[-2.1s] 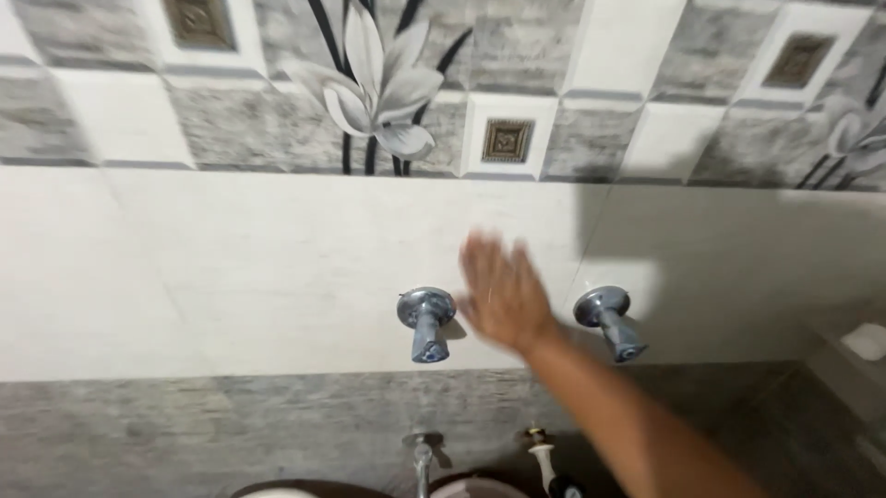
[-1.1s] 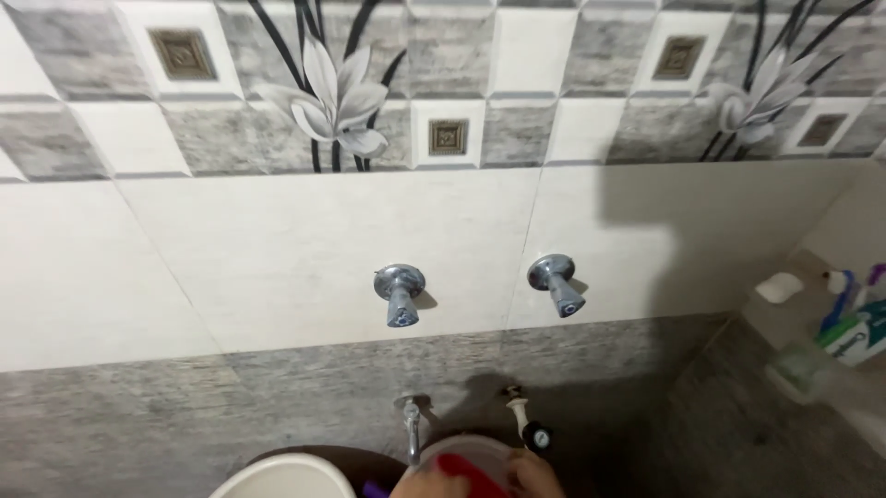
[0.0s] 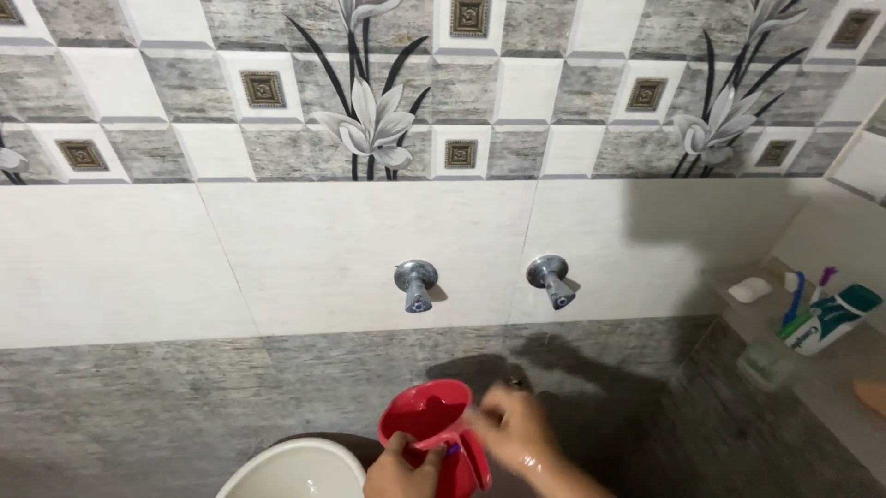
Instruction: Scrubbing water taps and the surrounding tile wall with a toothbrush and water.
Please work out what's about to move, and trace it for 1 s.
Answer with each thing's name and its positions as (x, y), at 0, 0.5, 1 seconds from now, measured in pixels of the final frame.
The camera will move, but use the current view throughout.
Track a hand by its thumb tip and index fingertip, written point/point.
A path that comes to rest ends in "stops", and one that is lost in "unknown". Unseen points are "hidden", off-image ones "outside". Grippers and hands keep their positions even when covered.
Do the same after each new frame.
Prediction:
red plastic mug: (433, 432) (404, 422) (387, 439)
purple toothbrush: (451, 448) (440, 430) (429, 496)
left hand: (447, 455)/(419, 448) (422, 444)/(397, 448) (407, 454)/(382, 458)
right hand: (469, 414)/(480, 412) (432, 458)/(451, 444) (443, 491)/(441, 467)

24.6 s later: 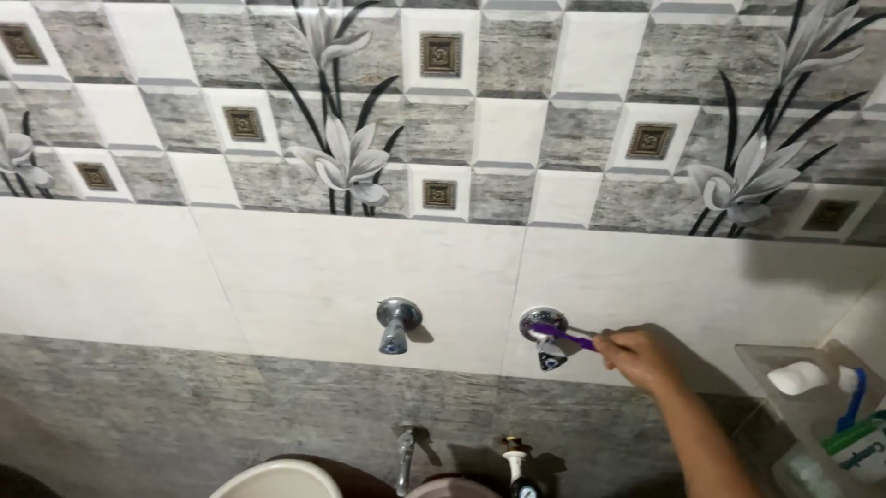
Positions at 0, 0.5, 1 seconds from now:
purple toothbrush: (570, 338) (585, 382) (436, 325)
right hand: (595, 342)/(608, 362) (602, 390)/(609, 420) (452, 349)/(453, 342)

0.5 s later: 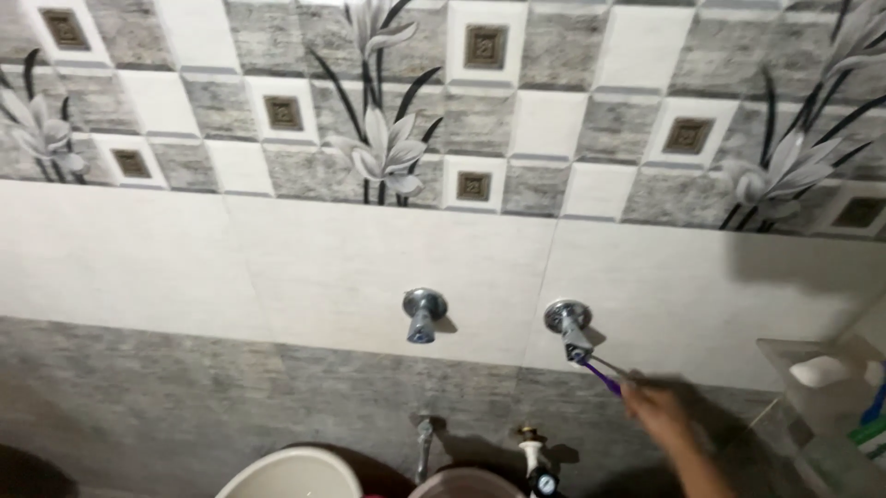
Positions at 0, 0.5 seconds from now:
purple toothbrush: (602, 376) (458, 318)
right hand: (620, 385)/(626, 413) (476, 342)/(475, 335)

